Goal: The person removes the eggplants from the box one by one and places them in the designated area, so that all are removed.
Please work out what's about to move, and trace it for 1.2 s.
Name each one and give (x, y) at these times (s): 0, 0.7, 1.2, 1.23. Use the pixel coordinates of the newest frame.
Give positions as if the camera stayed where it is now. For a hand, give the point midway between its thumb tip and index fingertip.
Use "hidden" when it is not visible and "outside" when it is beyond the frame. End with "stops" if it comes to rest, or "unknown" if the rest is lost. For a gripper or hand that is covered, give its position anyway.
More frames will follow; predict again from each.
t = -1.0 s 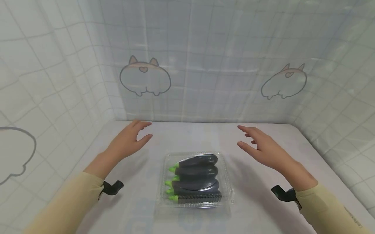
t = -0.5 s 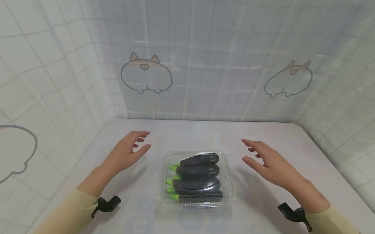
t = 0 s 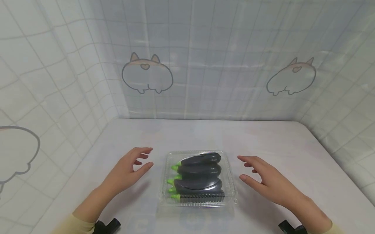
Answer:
left hand: (146, 158) (152, 185) (153, 202) (153, 202)
right hand: (235, 169) (233, 193) (232, 202) (232, 202)

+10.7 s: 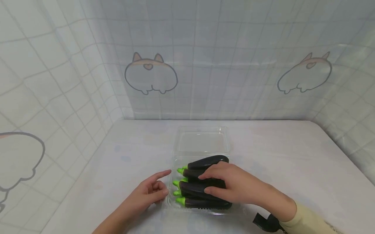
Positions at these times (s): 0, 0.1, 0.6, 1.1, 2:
dark purple eggplant: (199, 189) (199, 189) (198, 190) (198, 188) (230, 153)
right hand: (198, 188) (195, 192) (192, 196) (193, 193) (224, 158)

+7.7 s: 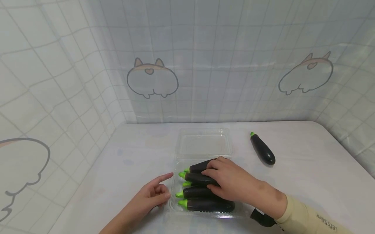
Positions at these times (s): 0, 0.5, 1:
dark purple eggplant: (203, 179) (204, 177) (217, 164)
right hand: (200, 182) (201, 181) (215, 170)

